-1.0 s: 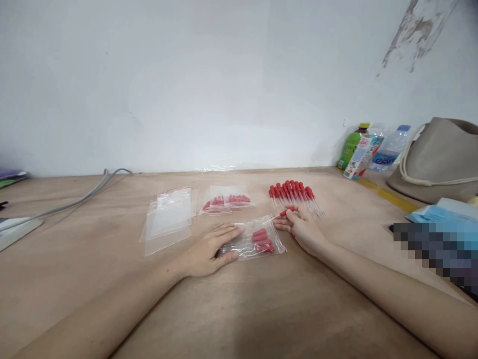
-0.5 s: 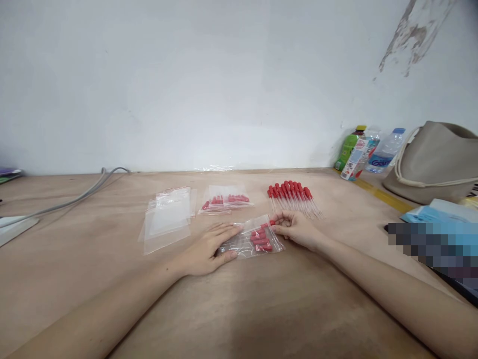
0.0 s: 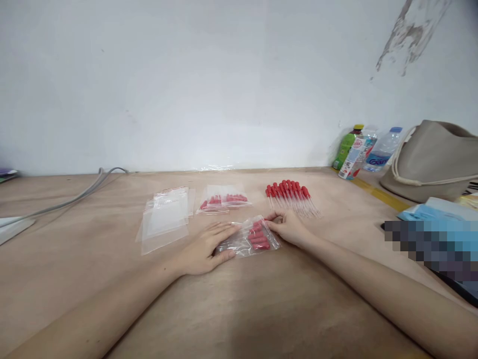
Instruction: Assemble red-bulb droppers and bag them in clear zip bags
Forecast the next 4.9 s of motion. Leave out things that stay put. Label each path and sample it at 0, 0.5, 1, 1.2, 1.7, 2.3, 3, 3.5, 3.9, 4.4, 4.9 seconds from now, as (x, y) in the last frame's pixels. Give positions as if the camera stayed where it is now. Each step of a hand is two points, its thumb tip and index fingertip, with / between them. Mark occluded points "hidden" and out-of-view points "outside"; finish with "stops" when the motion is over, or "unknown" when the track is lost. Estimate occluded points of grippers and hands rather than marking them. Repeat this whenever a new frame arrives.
clear zip bag of droppers: (247, 237) (248, 236) (248, 237) (249, 236) (268, 217) (234, 194) stops
red-bulb dropper: (249, 228) (249, 228) (245, 228) (245, 229) (261, 210) hidden hidden hidden hidden hidden hidden
clear zip bag: (165, 224) (165, 224) (165, 224) (165, 224) (165, 224) (165, 224) (165, 207) (245, 244) (248, 242) stops
red-bulb dropper: hidden hidden hidden hidden hidden hidden hidden (275, 193) (272, 188) (285, 218) (272, 223)
right hand: (264, 223)/(265, 223) (265, 225)/(264, 222) (265, 225)/(258, 227) (264, 219)/(264, 220) (278, 203)/(271, 203) (250, 193)/(252, 189) (263, 197)/(266, 201) (270, 194)/(274, 196) (271, 191)/(273, 197) (280, 216)/(291, 196) (279, 219)/(282, 215)

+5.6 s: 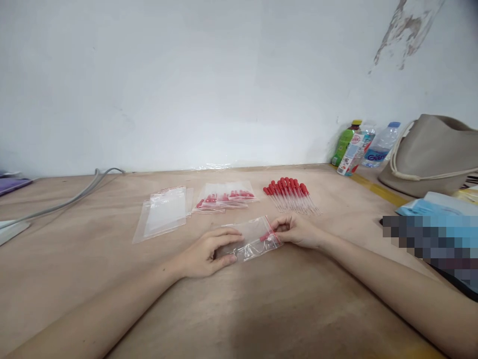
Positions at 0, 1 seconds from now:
right hand: (270, 239)/(267, 239) (270, 229)/(274, 218)

